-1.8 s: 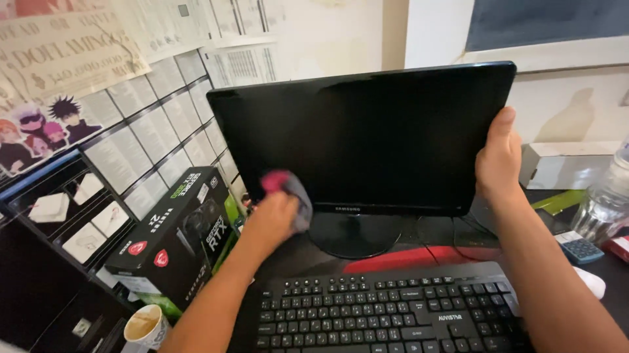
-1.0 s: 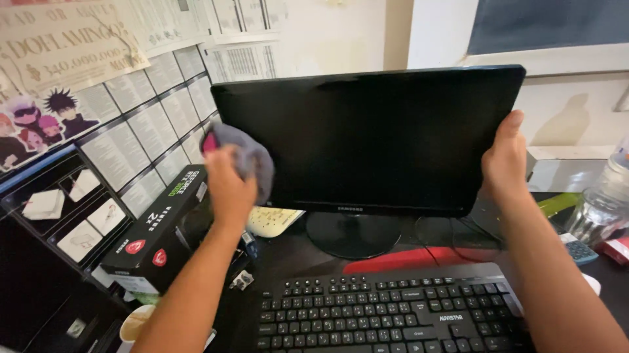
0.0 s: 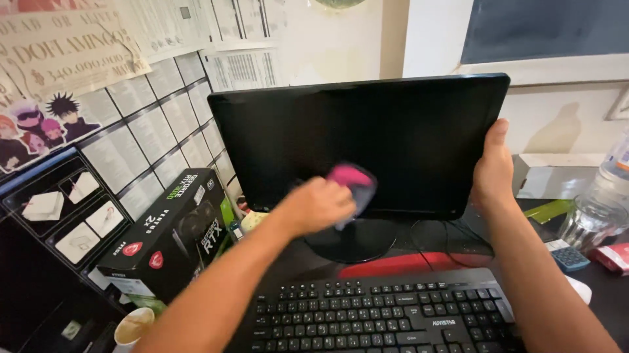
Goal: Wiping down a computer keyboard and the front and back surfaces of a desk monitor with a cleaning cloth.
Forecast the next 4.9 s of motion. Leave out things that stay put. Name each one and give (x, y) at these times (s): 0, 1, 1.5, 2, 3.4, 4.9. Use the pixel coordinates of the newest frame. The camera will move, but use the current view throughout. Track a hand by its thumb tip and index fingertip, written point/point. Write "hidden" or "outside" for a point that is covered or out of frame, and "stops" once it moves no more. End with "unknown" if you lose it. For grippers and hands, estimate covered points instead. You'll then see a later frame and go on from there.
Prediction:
gray and pink cleaning cloth: (354, 190) (443, 90) (478, 123) (415, 92) (271, 107) (305, 136)
black Samsung monitor: (356, 150) (342, 151) (329, 150) (325, 157) (332, 158) (320, 157)
left hand: (341, 213)/(341, 209) (446, 113)/(451, 102) (476, 90)/(489, 99) (209, 97)/(216, 105) (204, 98)/(215, 122) (203, 97)/(214, 122)
right hand: (504, 125)/(466, 125) (494, 126)/(453, 122) (457, 144)/(499, 106) (403, 84)/(435, 71) (246, 101)/(270, 94) (274, 94)/(293, 85)

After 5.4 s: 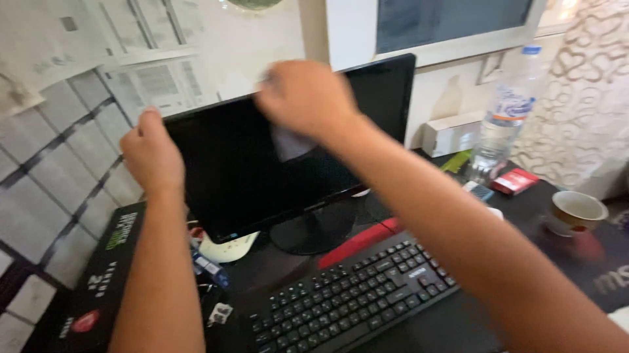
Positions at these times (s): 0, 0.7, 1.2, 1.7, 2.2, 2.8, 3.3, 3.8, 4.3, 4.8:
gray and pink cleaning cloth: (291, 135) (393, 183) (316, 200) (295, 74) (223, 85) (208, 164) (350, 113) (214, 177) (387, 138) (344, 201)
black Samsung monitor: (293, 152) (298, 150) (298, 151) (297, 150) (295, 149) (301, 150) (290, 154) (305, 145) (296, 152) (299, 153)
right hand: (263, 90)/(278, 87) (407, 155)/(408, 156) (321, 217)/(313, 191) (293, 101)/(290, 66) (244, 145)/(210, 116) (190, 158)/(177, 102) (352, 66)/(358, 73) (175, 140)/(187, 108) (419, 104)/(416, 96) (365, 182)/(347, 185)

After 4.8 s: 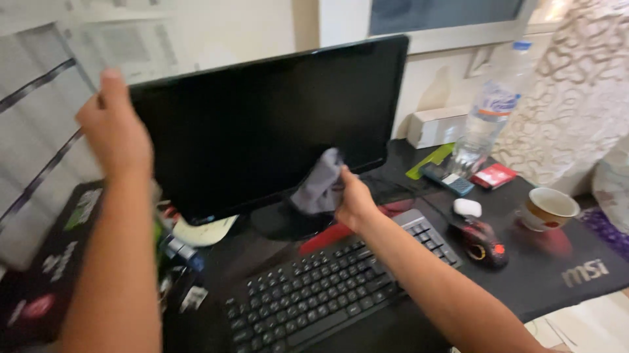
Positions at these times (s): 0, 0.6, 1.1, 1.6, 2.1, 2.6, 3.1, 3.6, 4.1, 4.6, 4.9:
gray and pink cleaning cloth: (320, 184) (308, 171) (224, 204) (230, 199) (179, 212) (141, 118) (371, 72) (396, 129) (398, 63) (134, 114) (167, 144)
black Samsung monitor: (275, 132) (267, 128) (278, 123) (281, 129) (284, 127) (287, 125) (269, 134) (272, 130) (266, 130) (282, 124) (283, 125)
left hand: (106, 77)/(124, 112) (152, 200)/(172, 183) (161, 207)/(192, 182) (162, 210)/(199, 185) (177, 209)/(202, 188) (172, 203)/(198, 182) (162, 203)/(196, 181) (171, 198)/(199, 177) (170, 197)/(198, 175) (171, 202)/(196, 182) (170, 205)/(196, 183)
right hand: (342, 166)/(324, 168) (319, 207)/(303, 172) (246, 218)/(230, 204) (249, 213)/(234, 199) (191, 220)/(162, 210) (161, 135)/(106, 64) (375, 49)/(384, 43) (406, 119)/(397, 128) (415, 41)/(407, 51) (146, 127)/(121, 73) (182, 142)/(132, 101)

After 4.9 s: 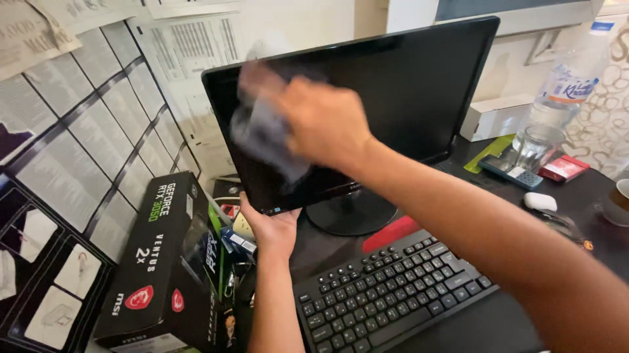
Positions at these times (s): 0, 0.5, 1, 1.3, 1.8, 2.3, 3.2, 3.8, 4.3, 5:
gray and pink cleaning cloth: (267, 127) (269, 169) (351, 128) (459, 98) (376, 187) (367, 193) (432, 170) (406, 66) (443, 77) (240, 131)
black Samsung monitor: (352, 116) (354, 116) (342, 122) (344, 121) (344, 119) (342, 120) (341, 125) (336, 124) (339, 125) (349, 116)
right hand: (276, 127)/(246, 83) (269, 179)/(252, 121) (364, 119)/(369, 59) (469, 80)/(493, 39) (386, 183)/(400, 176) (368, 196)/(377, 187) (431, 169)/(448, 154) (416, 39)/(426, 9) (459, 25)/(462, 22) (200, 103)/(213, 61)

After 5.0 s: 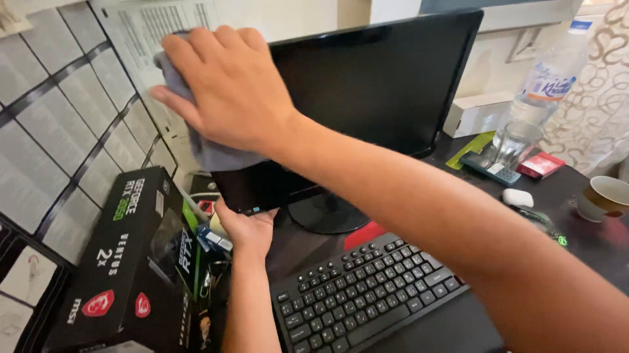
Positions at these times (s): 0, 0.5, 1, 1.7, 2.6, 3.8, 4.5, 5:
gray and pink cleaning cloth: (206, 123) (384, 88) (410, 162) (419, 163) (361, 119) (253, 108) (440, 146) (373, 197)
black Samsung monitor: (329, 113) (324, 118) (320, 119) (323, 121) (315, 117) (321, 118) (320, 115) (314, 111)
right hand: (160, 90)/(175, 44) (385, 24)/(393, 17) (452, 128)/(421, 138) (461, 117)/(436, 128) (371, 164)/(359, 157) (257, 170)/(239, 139) (416, 164)/(422, 142) (388, 170)/(373, 173)

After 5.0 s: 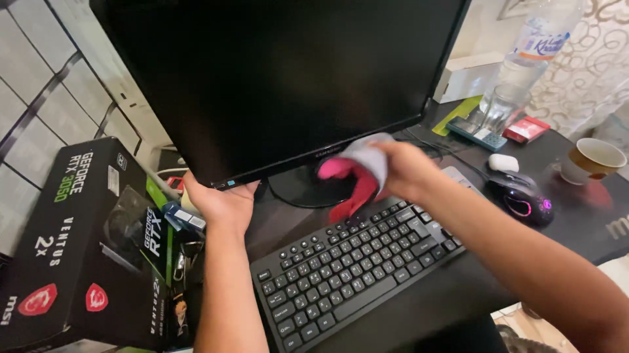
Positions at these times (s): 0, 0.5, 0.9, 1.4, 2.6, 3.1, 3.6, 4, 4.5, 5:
gray and pink cleaning cloth: (359, 172) (240, 218) (382, 69) (395, 50) (461, 195) (458, 226) (436, 251) (439, 281) (441, 274) (351, 120)
black Samsung monitor: (290, 78) (296, 80) (290, 82) (295, 84) (371, 104) (383, 118) (391, 144) (308, 146) (269, 120) (247, 105)
left hand: (193, 164)/(219, 143) (185, 166)/(218, 146) (169, 183)/(213, 140) (181, 173)/(217, 143) (209, 102)/(192, 101) (409, 174)/(308, 111) (454, 224)/(373, 164) (334, 254)/(307, 198) (229, 224)/(233, 202) (264, 236)/(249, 193)
right hand: (374, 142)/(358, 145) (257, 185)/(247, 191) (372, 53)/(396, 26) outside (446, 164)/(436, 150) (431, 201)/(410, 175) (443, 235)/(439, 222) (460, 304)/(451, 275) (454, 312)/(449, 277) (368, 146)/(364, 104)

